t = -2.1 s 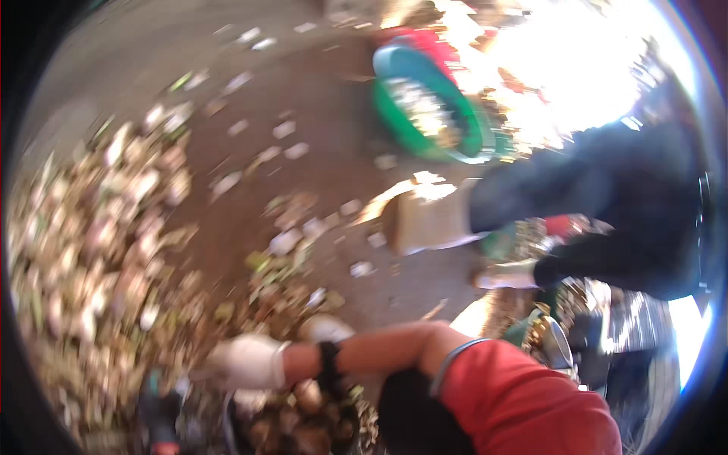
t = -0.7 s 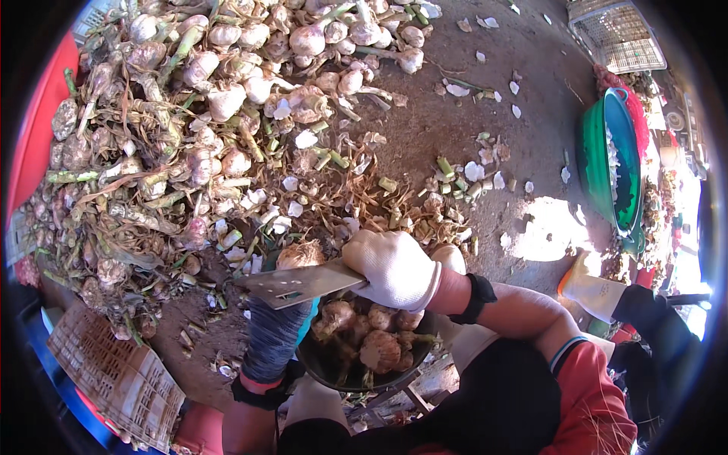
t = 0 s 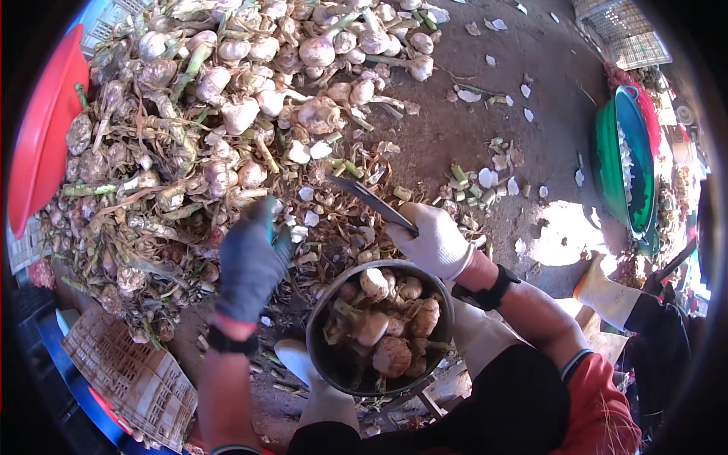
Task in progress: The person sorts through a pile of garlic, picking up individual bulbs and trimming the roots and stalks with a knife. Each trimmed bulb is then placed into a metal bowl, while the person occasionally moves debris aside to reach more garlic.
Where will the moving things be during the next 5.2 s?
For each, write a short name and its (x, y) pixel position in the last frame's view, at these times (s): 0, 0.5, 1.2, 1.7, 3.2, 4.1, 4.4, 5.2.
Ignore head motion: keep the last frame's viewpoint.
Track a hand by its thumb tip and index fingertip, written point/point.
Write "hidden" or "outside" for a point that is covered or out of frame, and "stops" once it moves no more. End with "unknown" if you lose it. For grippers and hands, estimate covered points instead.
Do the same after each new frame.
steel cleaver knife: (373, 202) (373, 205) (361, 208) (351, 218) (312, 274) (360, 207) (349, 230) (308, 300)
garlic bulb: (218, 179) (266, 216) (275, 218) (277, 221) (261, 231) (358, 373) stops
garlic bulb: hidden hidden (264, 247) (264, 247) (264, 247) (264, 247) (270, 243) (306, 271)
left hand: (290, 226)/(271, 200) (293, 263)/(298, 255) (241, 232)/(224, 223) (291, 234)/(272, 193) (268, 248)/(250, 219) (286, 287)/(266, 264) (284, 259)/(257, 238) (316, 307)/(305, 281)
right hand: (394, 228)/(399, 226) (394, 232)/(400, 231) (383, 236)/(393, 237) (377, 243)/(390, 236) (351, 289)/(363, 282) (384, 235)/(389, 237) (377, 253)/(384, 251) (352, 300)/(358, 281)

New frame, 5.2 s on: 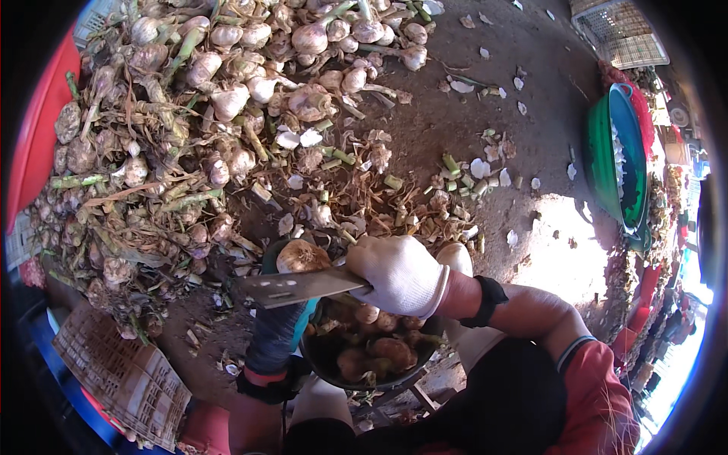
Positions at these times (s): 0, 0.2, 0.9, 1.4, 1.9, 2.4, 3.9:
steel cleaver knife: (305, 287) (321, 282) (333, 242) (322, 276) (349, 224) (320, 252) (324, 248)
garlic bulb: (303, 258) (310, 260) (244, 243) (346, 326) (326, 342) stops
garlic bulb: hidden hidden hidden (279, 254) (279, 254) (301, 247) (304, 297)
left hand: (312, 296)/(301, 270) (326, 292)/(316, 278) (225, 266)/(238, 214) (342, 307)/(344, 291) (288, 264)/(273, 245) (306, 269)/(278, 214) (299, 282)/(304, 262)
right hand: (350, 287)/(356, 267) (360, 278)/(366, 263) (355, 262)/(369, 256) (365, 272)/(369, 263) (371, 241)/(382, 239) (356, 260)/(366, 251) (352, 261)/(366, 252)

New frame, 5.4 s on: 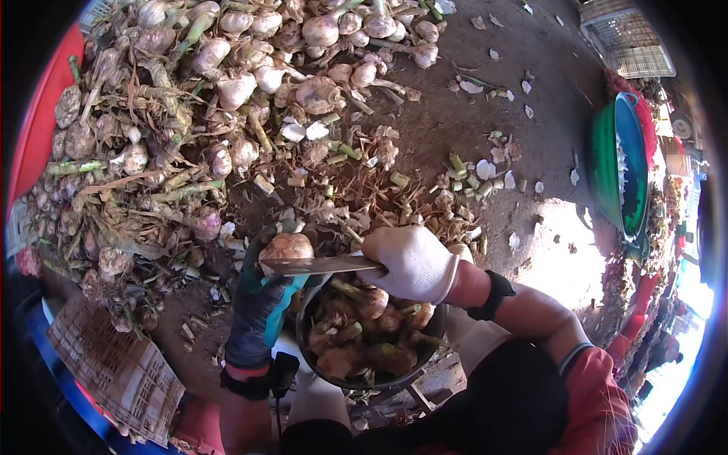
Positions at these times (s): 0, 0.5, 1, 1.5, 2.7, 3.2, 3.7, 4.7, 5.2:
steel cleaver knife: (321, 265) (315, 293) (369, 198) (322, 248) (349, 220) (323, 250) (328, 243) (323, 291) (364, 195)
garlic bulb: (287, 255) (302, 272) (290, 288) (294, 279) (364, 334) stops
purplish garlic bulb: (206, 224) (206, 224) (206, 224) (206, 224) (206, 224) (299, 300) (321, 274) (302, 268) (368, 357)
left hand: (301, 278)/(272, 233) (319, 301)/(288, 256) (326, 316)/(281, 248) (293, 276)/(290, 257) (198, 225)/(193, 218) (284, 286)/(281, 270) (306, 284)/(292, 235) (316, 298)/(314, 298) (361, 382)/(383, 334)
right hand: (364, 269)/(372, 259) (361, 284)/(361, 271) (381, 220)/(394, 219) (356, 261)/(367, 253) (369, 242)/(381, 241) (353, 255)/(365, 249) (357, 259)/(364, 254) (369, 281)/(370, 268) (383, 214)/(390, 214)

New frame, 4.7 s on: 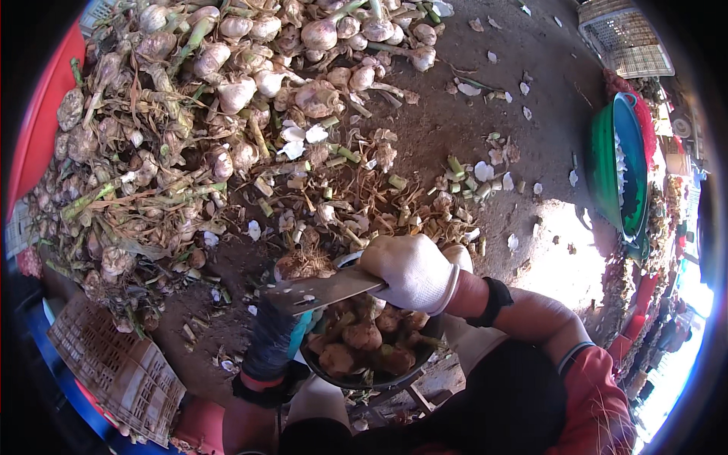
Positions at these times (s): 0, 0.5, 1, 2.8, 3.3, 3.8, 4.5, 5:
steel cleaver knife: (323, 291) (363, 197) (374, 206) hidden (304, 335) (367, 207) (385, 203) (366, 196)
purplish garlic bulb: (303, 268) (367, 355) (373, 385) stops
garlic bulb: (221, 165) (221, 165) (228, 160) (330, 383) (339, 355) stops
garlic bulb: (243, 157) (243, 157) (243, 157) hidden (240, 218) (342, 361) (367, 277) hidden
clump of dry garlic stalks and husks: hidden hidden hidden hidden hidden hidden (304, 272) (245, 391)
left hand: (316, 298)/(314, 298) (359, 379)/(382, 333) (231, 182)/(213, 150) (353, 362)/(351, 336) (246, 241)/(242, 216) (352, 371)/(356, 326) (291, 284)/(292, 270) (245, 397)/(237, 391)
right hand: (368, 281)/(369, 268) (382, 216)/(390, 216) (389, 223)/(399, 221) (368, 236)/(379, 234) (347, 320)/(353, 308) (385, 227)/(396, 228) (392, 231)/(396, 228) (382, 229)/(377, 219)

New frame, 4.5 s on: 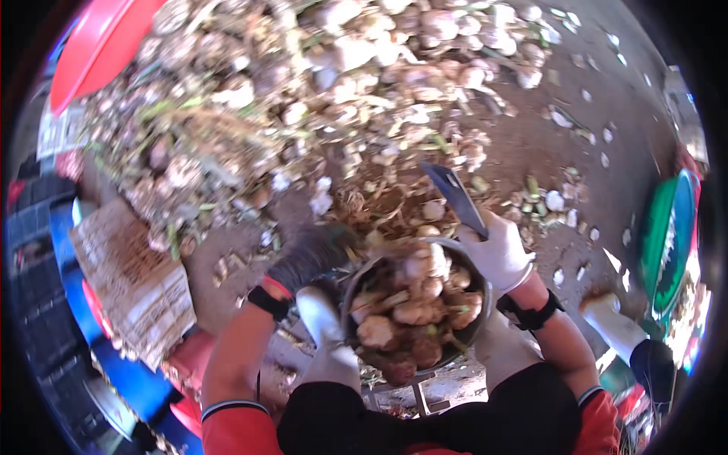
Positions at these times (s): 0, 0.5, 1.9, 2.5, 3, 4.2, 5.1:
steel cleaver knife: (456, 199) (437, 188) (429, 202) (412, 172) (368, 233) (432, 179) (471, 167)
clump of dry garlic stalks and husks: (355, 245) (258, 344) hidden hidden hidden hidden hidden
garlic bulb: hidden hidden hidden (386, 214) (355, 215) (377, 284) (377, 284)
left hand: (340, 253)/(343, 239) (256, 350)/(249, 342) (319, 197)/(313, 187) (401, 235)/(384, 175) (361, 258)/(361, 225) (309, 145)/(295, 118) (165, 337)/(162, 328)
right hand: (457, 227)/(460, 225) (443, 223)/(440, 213) (435, 227)/(448, 223) (422, 212)/(425, 208) (408, 251)/(417, 244) (447, 207)/(454, 210) (466, 201)/(467, 203)

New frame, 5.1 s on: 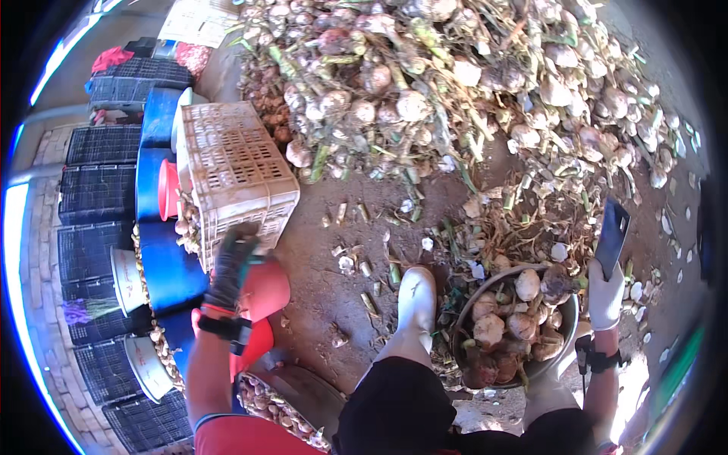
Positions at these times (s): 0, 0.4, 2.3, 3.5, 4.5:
steel cleaver knife: (611, 237) (632, 251) (580, 223) (541, 254) (615, 225)
garlic bulb with green stalk: hidden hidden (502, 237) (523, 234) (508, 363)
small garlic bulb: hidden hidden (566, 184) (566, 184) (505, 182)
left hand: (261, 241)/(262, 231) (231, 273)/(224, 269) (521, 260)/(546, 220) (547, 258)/(553, 228) (503, 195)/(504, 167)
right hand: (596, 262)/(594, 264) (607, 270)/(606, 270) (588, 255)/(589, 261) (568, 283)/(576, 269) (608, 252)/(610, 256)

